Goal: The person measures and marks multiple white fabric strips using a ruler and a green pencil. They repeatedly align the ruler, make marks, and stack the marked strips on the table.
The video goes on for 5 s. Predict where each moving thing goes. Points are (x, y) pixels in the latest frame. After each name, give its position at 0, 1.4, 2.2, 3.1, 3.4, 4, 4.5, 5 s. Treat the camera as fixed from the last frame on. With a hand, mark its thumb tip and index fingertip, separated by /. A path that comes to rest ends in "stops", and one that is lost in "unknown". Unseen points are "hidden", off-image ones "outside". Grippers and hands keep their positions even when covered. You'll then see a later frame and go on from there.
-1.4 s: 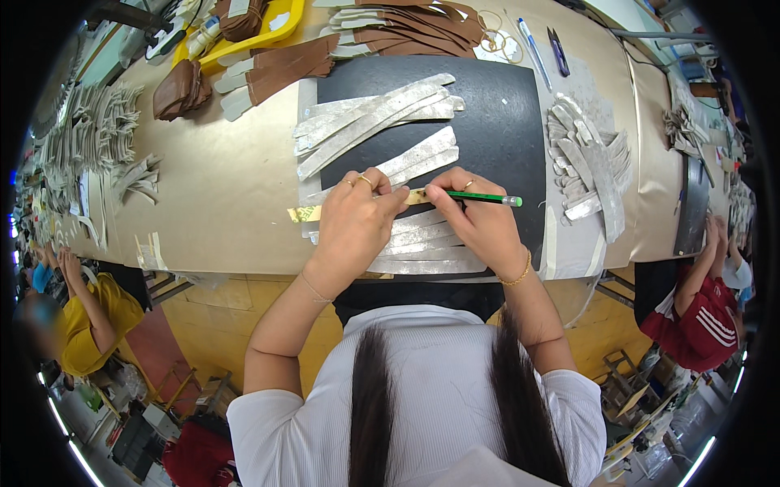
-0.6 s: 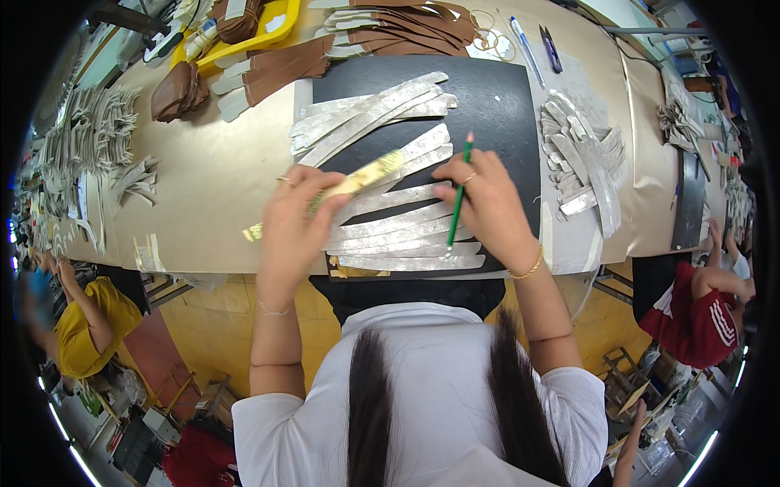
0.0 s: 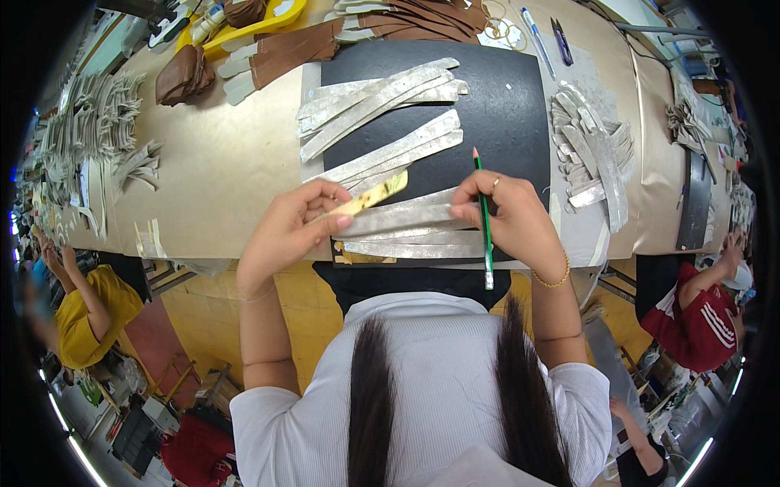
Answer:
green pencil: (483, 217) (482, 185) (515, 181) (478, 179) (464, 176) (545, 156) (544, 160) (492, 148)
yellow ruler template: (335, 212) (359, 191) (381, 182) (375, 185) (374, 184) (378, 163) stops
white fabric strip: (396, 218) (402, 174) hidden hidden hidden (397, 182) stops
left hand: (350, 216)/(347, 205) (374, 200)/(370, 179) (406, 190)/(409, 171) (407, 187)/(411, 176) (409, 186)/(412, 176) (403, 167)/(401, 148) (407, 167)/(406, 150) (411, 165)/(410, 149)
right hand: (450, 213)/(462, 202) (458, 173)/(463, 169) (494, 163)/(497, 147) (430, 172)/(438, 175) (424, 175)/(434, 176) (507, 133)/(497, 131) (505, 136)/(497, 134) (443, 143)/(443, 146)

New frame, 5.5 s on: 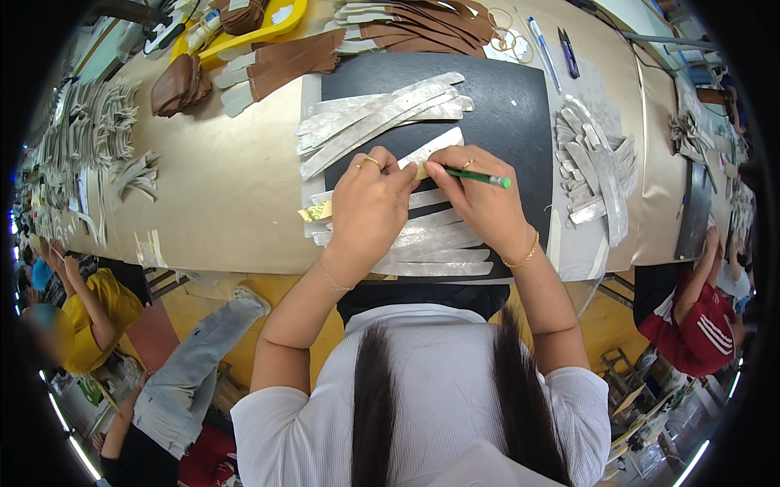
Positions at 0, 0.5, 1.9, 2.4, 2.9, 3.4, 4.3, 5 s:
green pencil: (468, 174) (548, 156) (451, 134) (446, 154) (412, 160) (424, 218) (506, 195) (523, 192)
yellow ruler template: (380, 185) (385, 173) (378, 174) (343, 180) (317, 190) (277, 184) (395, 187) (393, 187)
pair of white fabric strips: (419, 168) (419, 168) hidden (393, 180) (377, 189) (364, 241) hidden hidden
left hand: (415, 181)/(414, 167) (409, 170)/(401, 152) (411, 169)/(409, 154) (360, 179)/(351, 163) (331, 189)/(322, 174) (286, 188)/(277, 173) (419, 183)/(412, 165) (418, 179)/(411, 164)
right hand: (429, 167)/(434, 164) (507, 133)/(494, 135) (420, 142)/(432, 144) (443, 162)/(434, 149) (419, 164)/(406, 159) (420, 221)/(418, 220) (493, 189)/(505, 184) (507, 163)/(507, 147)

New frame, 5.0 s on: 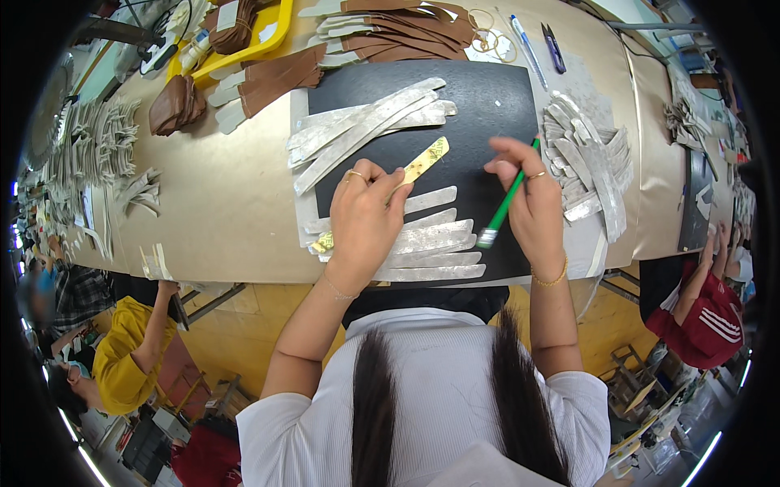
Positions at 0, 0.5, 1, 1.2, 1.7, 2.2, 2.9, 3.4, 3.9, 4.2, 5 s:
green pencil: (511, 192) (477, 150) (526, 130) (470, 147) (449, 163) (426, 180) (402, 210) (402, 181) (404, 193) (404, 223) (468, 241)
yellow ruler template: (381, 195) (380, 195) (380, 194) (379, 195) (379, 197) (240, 223) stops
bundle of white fabric strips: (417, 250) (417, 250) (417, 250) (417, 250) (417, 250) (417, 250) (417, 250) (417, 250) (417, 250) (417, 250) (394, 253)
white fabric strip: (406, 205) (406, 205) (406, 205) (406, 205) (406, 205) (406, 205) (366, 220) (375, 214) (372, 213) (360, 234) hidden
white fabric strip: (373, 200) (373, 200) (373, 200) (373, 200) (373, 200) (373, 200) (373, 200) (375, 207) (369, 209) (353, 231) hidden
left hand: (407, 186)/(400, 171) (406, 184)/(403, 172) (409, 184)/(404, 170) (409, 183)/(405, 170) (408, 183)/(405, 171) (254, 207)/(244, 201) (285, 212)/(269, 193) (307, 219)/(295, 199) (320, 227)/(307, 200) (292, 225)/(279, 199) (362, 279)/(350, 245)
right hand: (492, 165)/(492, 149) (429, 151)/(430, 150) (475, 120)/(465, 119) (427, 152)/(432, 150) (414, 166)/(422, 163) (417, 190)/(417, 185) (411, 211)/(396, 209) (400, 181)/(394, 176) (407, 193)/(399, 191) (407, 222)/(394, 218) (431, 254)/(464, 242)

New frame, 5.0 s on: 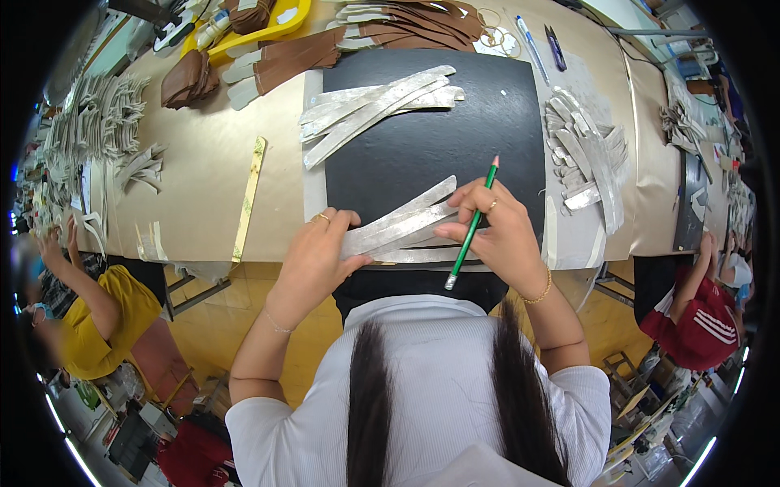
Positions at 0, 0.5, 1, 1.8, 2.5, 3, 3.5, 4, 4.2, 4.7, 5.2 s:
green pencil: (474, 220) (489, 250) (441, 258) (404, 220) (557, 251) (619, 226) (622, 226) (634, 251) (621, 224) (616, 214) (613, 211)
bundle of white fabric strips: (402, 226) (415, 225) (397, 212) (373, 221) (558, 199) (644, 225) (649, 223) (676, 239) (660, 221) (611, 166) (611, 166)
left hand: (365, 261)/(354, 225) (365, 257)/(352, 236) (358, 245)/(353, 230) (344, 240)/(343, 234) (414, 249)/(464, 126) (444, 232)/(467, 164) (439, 220)/(458, 162) (453, 225)/(469, 176) (454, 226)/(469, 177) (427, 206)/(440, 159) (327, 125)/(319, 104)
right hand: (437, 233)/(471, 221) (453, 262)/(473, 248) (431, 266)/(433, 258) (403, 225)/(401, 213) (527, 234)/(537, 215) (622, 201)/(622, 203) (628, 200)/(620, 198) (636, 225)/(632, 211) (625, 202)/(625, 194) (608, 191)/(638, 193) (612, 187)/(632, 179)

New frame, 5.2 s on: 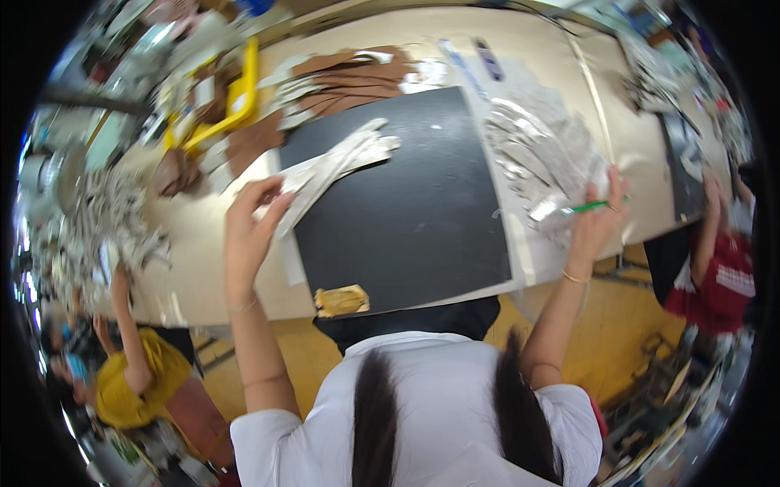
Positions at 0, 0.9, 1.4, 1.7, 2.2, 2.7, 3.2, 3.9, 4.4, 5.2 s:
green pencil: (590, 206) (391, 139) (382, 148) (374, 156) (431, 221) (490, 216) (467, 227) (470, 227) (492, 230) (454, 220)
yellow ruler template: (260, 258) (247, 266) (236, 266) (238, 258) (320, 258) (360, 249) (359, 242) (366, 236) (363, 238) (356, 240)
white fabric strip: hidden (329, 183) (318, 192) (305, 197) (347, 248) (365, 248) stops
left hand: (288, 200)/(280, 182) (255, 255)/(245, 255) (259, 247)/(253, 250) (266, 245)/(256, 237) (352, 255)/(344, 237) (382, 241)/(380, 237) (373, 246)/(370, 233) (396, 240)/(394, 224) (398, 239)/(397, 224) (392, 240)/(388, 227)
right hand: (583, 181)/(603, 165) (373, 143)/(370, 124) (366, 151)/(364, 139) (357, 159)/(359, 149) (416, 219)/(418, 211) (470, 194)/(473, 190) (449, 208)/(453, 202) (449, 209)/(453, 202) (466, 206)/(463, 188) (410, 219)/(411, 219)

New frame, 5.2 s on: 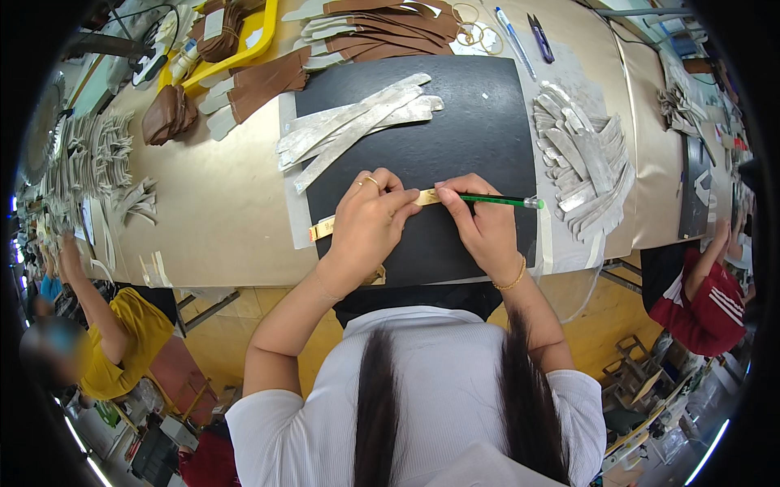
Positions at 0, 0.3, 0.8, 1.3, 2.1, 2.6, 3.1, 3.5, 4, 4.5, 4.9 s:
green pencil: (490, 198) (469, 207) (458, 130) (476, 152) (473, 221) (506, 211) (526, 221) (489, 218) (462, 228) (429, 83) (443, 130)
yellow ruler template: (388, 208) (386, 208) (392, 215) (382, 237) (377, 226) (391, 222) (390, 223) (387, 225) (387, 226) (390, 229) (367, 242)
white fabric strip: (353, 133) (353, 133) (353, 133) (380, 168) (390, 222) hidden hidden hidden hidden (401, 218) (401, 218)
left hand: (415, 208)/(413, 194) (417, 206)/(416, 195) (417, 214)/(416, 202) (406, 241)/(403, 227) (396, 228)/(393, 214) (411, 226)/(412, 212) (413, 223)/(416, 211) (416, 222)/(415, 211) (418, 222)/(415, 212) (416, 230)/(414, 218) (384, 244)/(379, 227)
right hand: (443, 190)/(441, 190) (430, 194)/(438, 193) (430, 115)/(447, 101) (448, 137)/(465, 126) (464, 204)/(475, 197) (495, 191)/(505, 184) (500, 184)/(498, 168) (440, 211)/(443, 210) (427, 212)/(434, 210) (418, 77)/(429, 65) (421, 114)/(429, 107)

